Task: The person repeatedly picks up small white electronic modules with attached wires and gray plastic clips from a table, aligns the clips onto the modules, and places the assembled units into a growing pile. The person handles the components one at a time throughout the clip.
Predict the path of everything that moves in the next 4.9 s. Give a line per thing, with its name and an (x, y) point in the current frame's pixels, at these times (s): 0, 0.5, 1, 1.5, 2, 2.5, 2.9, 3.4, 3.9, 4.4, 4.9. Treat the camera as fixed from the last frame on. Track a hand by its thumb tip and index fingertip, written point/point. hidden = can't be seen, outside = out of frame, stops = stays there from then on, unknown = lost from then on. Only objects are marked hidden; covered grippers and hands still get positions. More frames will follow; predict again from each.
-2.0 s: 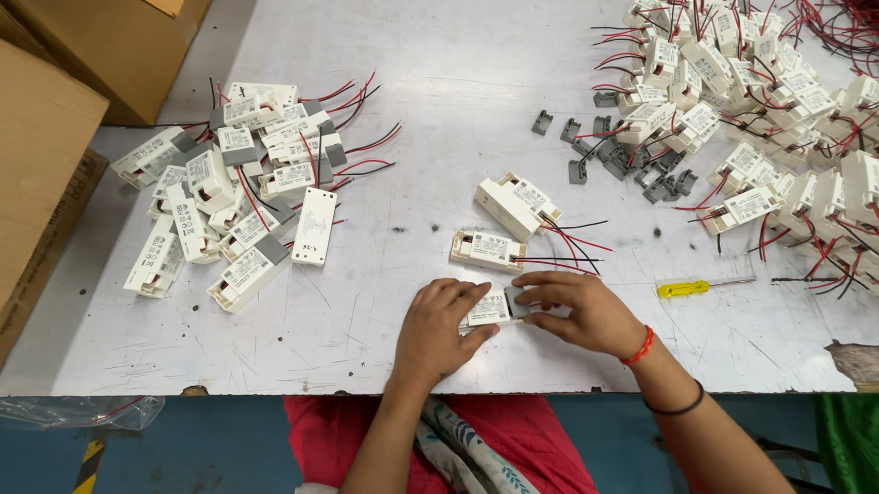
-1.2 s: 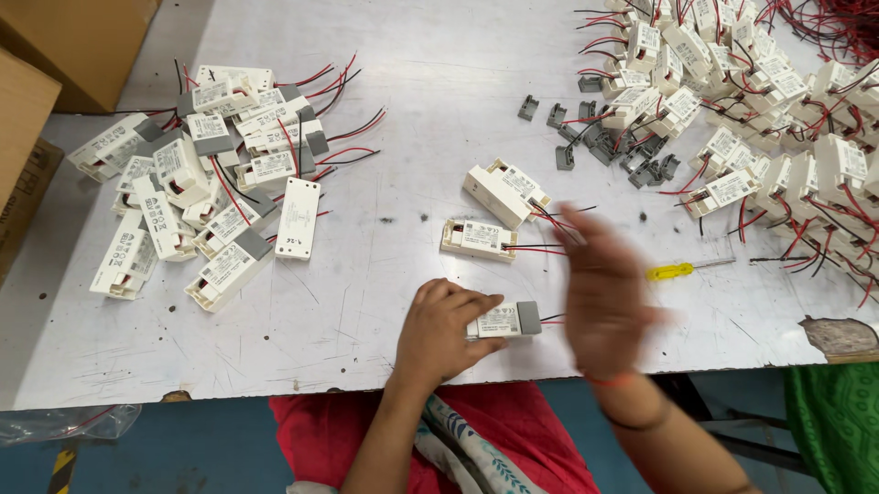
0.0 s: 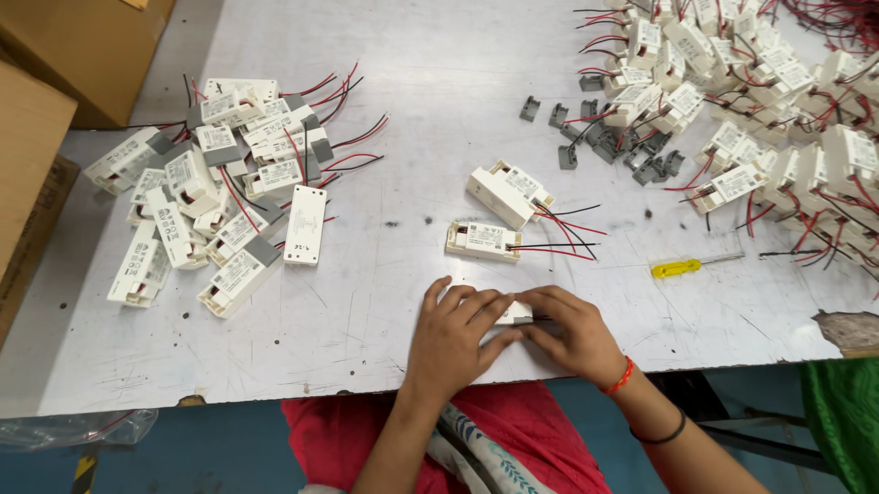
white wired module: (503, 314) (496, 325) (495, 330) (509, 341) (511, 351) (312, 250) (224, 203) stops
white wired module: (483, 240) (483, 240) (483, 240) (483, 240) (483, 240) (483, 240) (483, 240) (476, 328) (471, 331) stops
gray plastic clip: hidden hidden hidden hidden hidden hidden hidden (621, 250) (605, 302) (516, 401) (487, 346)
yellow-handled screwdriver: (683, 266) (683, 266) (683, 266) (683, 266) (683, 266) (683, 266) (683, 266) (701, 304) (682, 325) stops
left hand: (519, 337)/(507, 296) (518, 326)/(506, 300) (515, 344)/(505, 312) (536, 356)/(521, 325) (540, 362)/(527, 333) (345, 267)/(313, 250) (440, 254)/(433, 230) (495, 354)/(492, 334) (491, 360)/(481, 320) stops
right hand: (522, 333)/(517, 297) (533, 325)/(519, 300) (537, 321)/(517, 295) (540, 355)/(534, 324) (538, 363)/(537, 335) (540, 342)/(567, 305) (623, 282)/(632, 269) (609, 266)/(612, 260) (591, 308)/(597, 285) (528, 440)/(508, 396) (508, 364)/(496, 335)

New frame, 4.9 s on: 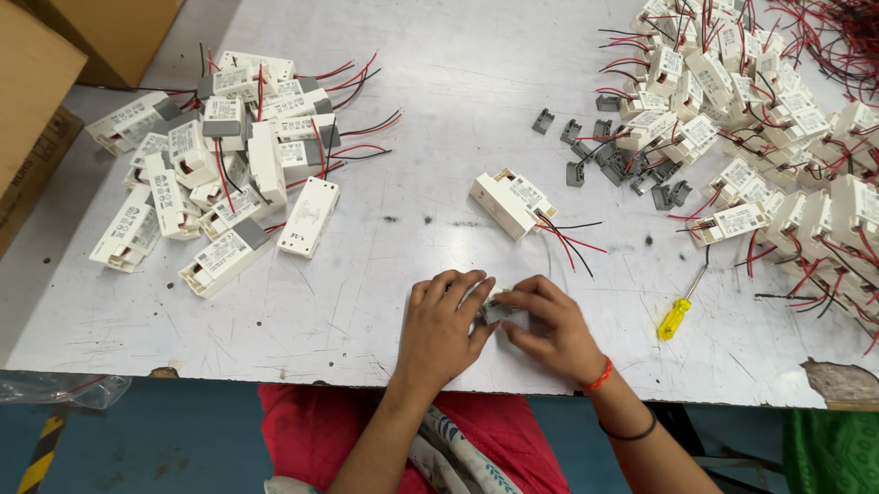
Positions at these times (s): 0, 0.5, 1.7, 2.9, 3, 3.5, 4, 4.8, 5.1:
white wired module: (475, 305) (480, 299) (471, 306) (461, 325) (458, 323) (465, 325) (469, 325) (483, 318) (482, 339)
gray plastic clip: (492, 310) (507, 306) (514, 298) (480, 312) (477, 314) (487, 317) (485, 335) (500, 324) (506, 327)
left hand: (489, 325)/(489, 281) (489, 322)/(485, 279) (487, 331)/(479, 285) (476, 341)/(468, 294) (473, 341)/(465, 294) (476, 346)/(468, 302) (485, 340)/(476, 301) (500, 331)/(491, 298) (502, 345)/(492, 314)
right hand: (509, 329)/(501, 301) (514, 313)/(522, 311) (515, 321)/(519, 304) (481, 244)/(478, 205) (502, 274)/(471, 209) (496, 242)/(450, 215) (494, 340)/(490, 307) (508, 328)/(501, 300) (515, 330)/(504, 308)

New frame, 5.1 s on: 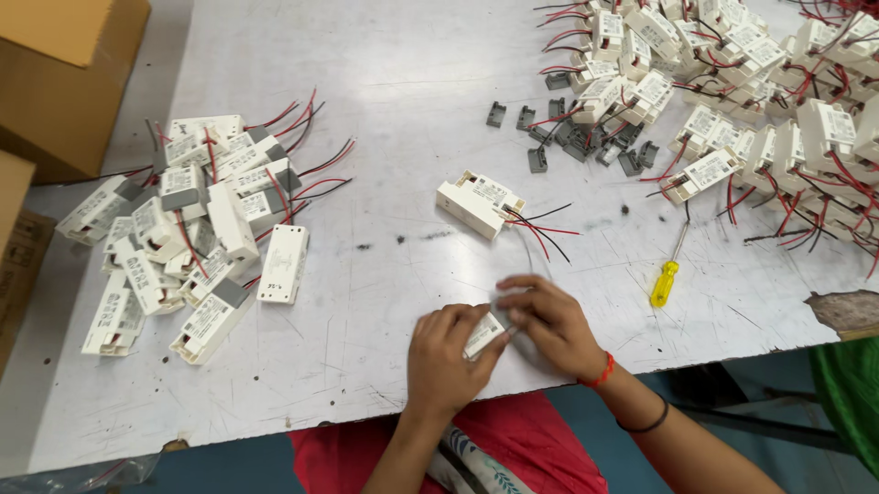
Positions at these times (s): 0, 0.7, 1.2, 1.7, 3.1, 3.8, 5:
white wired module: (482, 335) (488, 317) (492, 318) (371, 245) hidden hidden hidden
white wired module: (470, 210) (470, 210) (470, 210) (470, 210) (470, 210) (470, 210) (488, 292)
left hand: (502, 337)/(486, 309) (507, 324)/(488, 297) (509, 320)/(490, 297) (385, 245)/(359, 227) (311, 243)/(252, 237) (256, 215)/(168, 214) (488, 303)/(495, 268)
right hand: (513, 319)/(497, 300) (510, 328)/(504, 299) (512, 329)/(505, 302) (517, 300)/(539, 259) (508, 296)/(517, 292) (544, 280)/(544, 272) (579, 167)/(584, 162)

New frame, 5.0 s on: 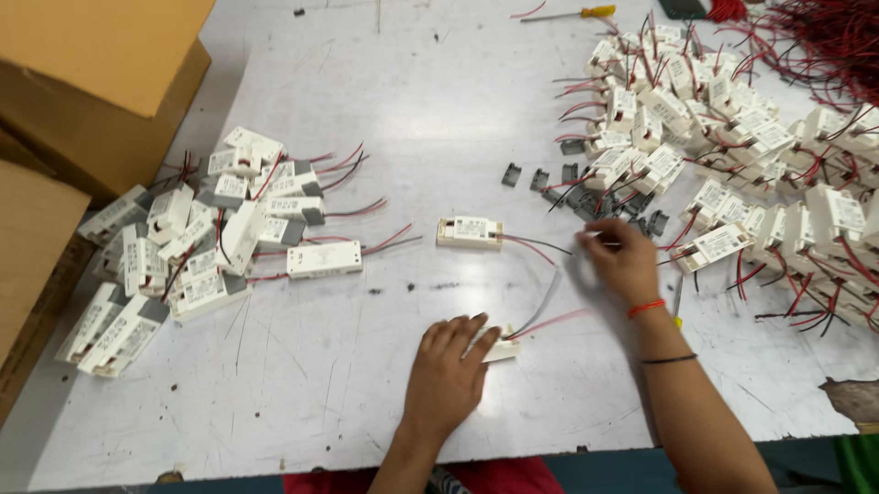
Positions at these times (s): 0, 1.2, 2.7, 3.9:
white wired module: (488, 349) (473, 358) (477, 366) (473, 360)
gray plastic clip: (588, 240) (484, 351) (471, 357) (468, 363)
left hand: (486, 362)/(495, 328) (486, 374)/(483, 337) (486, 388)/(480, 342) (483, 390)/(466, 345)
right hand: (584, 234)/(589, 229) (516, 355)/(507, 343) (657, 304)/(565, 217) (500, 377)/(492, 343)

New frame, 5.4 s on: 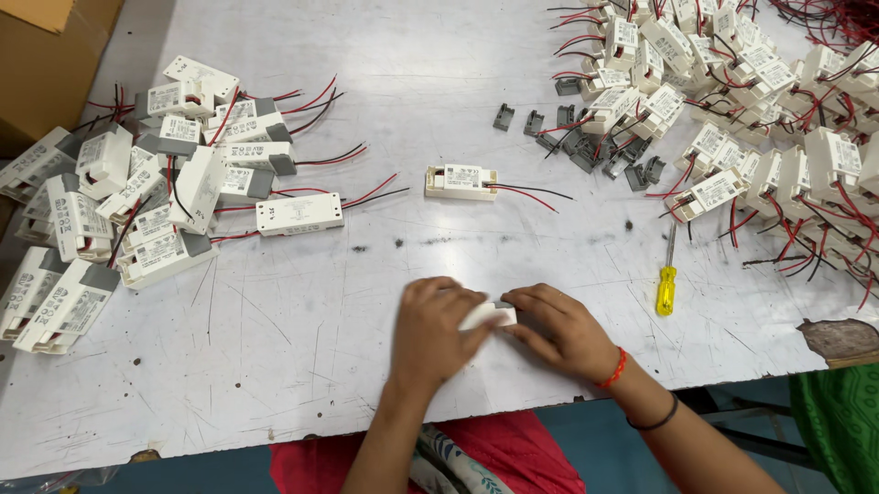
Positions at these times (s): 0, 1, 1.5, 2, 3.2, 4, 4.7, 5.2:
white wired module: (486, 317) (342, 201) (251, 211) stops
white wired module: (460, 181) (460, 181) (460, 181) (460, 181) (471, 306) (468, 315) (482, 325) (483, 320)
gray plastic clip: (504, 305) (353, 227) (268, 183) stops
gray plastic clip: hidden hidden hidden hidden (589, 239) (620, 276) (512, 304) (514, 301)
left hand: (499, 320)/(483, 299) (366, 190)/(329, 174) (675, 484)/(734, 413) (558, 272)/(539, 189) (480, 326)/(462, 288) (480, 332)/(458, 294) (495, 347)/(479, 303) (495, 346)/(474, 298)
right hand: (513, 332)/(508, 299) (521, 301)/(533, 262) (527, 302)/(533, 267) (614, 211)/(604, 200) (592, 254)/(597, 232) (612, 282)/(620, 260) (506, 296)/(520, 282) (522, 327)/(519, 304)

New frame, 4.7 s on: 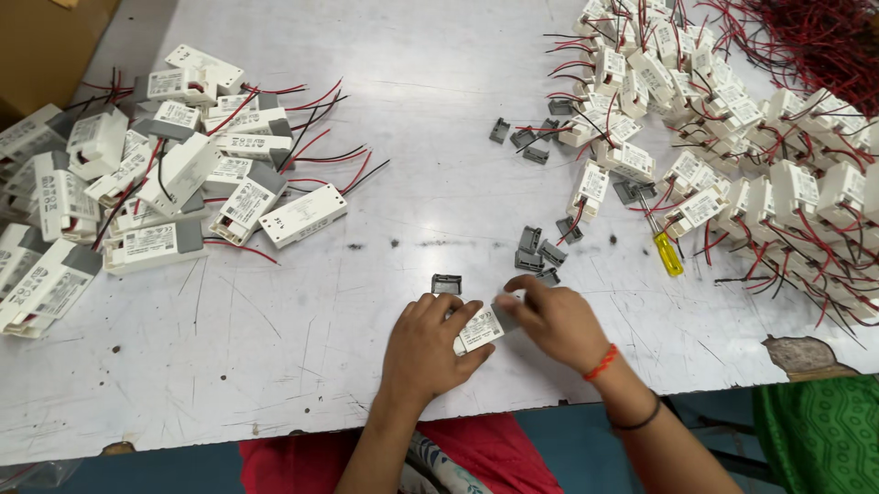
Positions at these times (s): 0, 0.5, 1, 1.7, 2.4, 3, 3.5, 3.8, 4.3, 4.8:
white wired module: (475, 329) (476, 325) (476, 324) (491, 322) (486, 314) (491, 321) (486, 318) (250, 200) (158, 224) (158, 224)
white wired module: (589, 189) (589, 189) (589, 189) (589, 189) (589, 189) (589, 189) (589, 189) (589, 189) (588, 183) (486, 261)
gray plastic clip: (505, 310) (507, 307) (507, 312) (508, 308) (503, 313) (508, 330) (500, 326) (286, 185) (200, 231) (200, 231)
gray plastic clip: (446, 284) (446, 284) (446, 284) (446, 284) (446, 284) (446, 284) (446, 284) (446, 284) (463, 283) (465, 314)
left hand: (489, 351)/(475, 307) (489, 349)/(470, 302) (487, 350)/(472, 301) (510, 334)/(498, 295) (500, 329)/(492, 293) (507, 333)/(494, 304) (499, 328)/(482, 304) (286, 188)/(234, 166) (488, 306)/(483, 282) (480, 325)/(473, 316)
right hand: (501, 302)/(513, 289) (515, 331)/(513, 309) (518, 336)/(513, 313) (511, 330)/(511, 294) (515, 340)/(515, 291) (521, 335)/(508, 306) (525, 325)/(524, 294) (546, 302)/(554, 280) (562, 180)/(583, 163) (518, 272)/(516, 251)

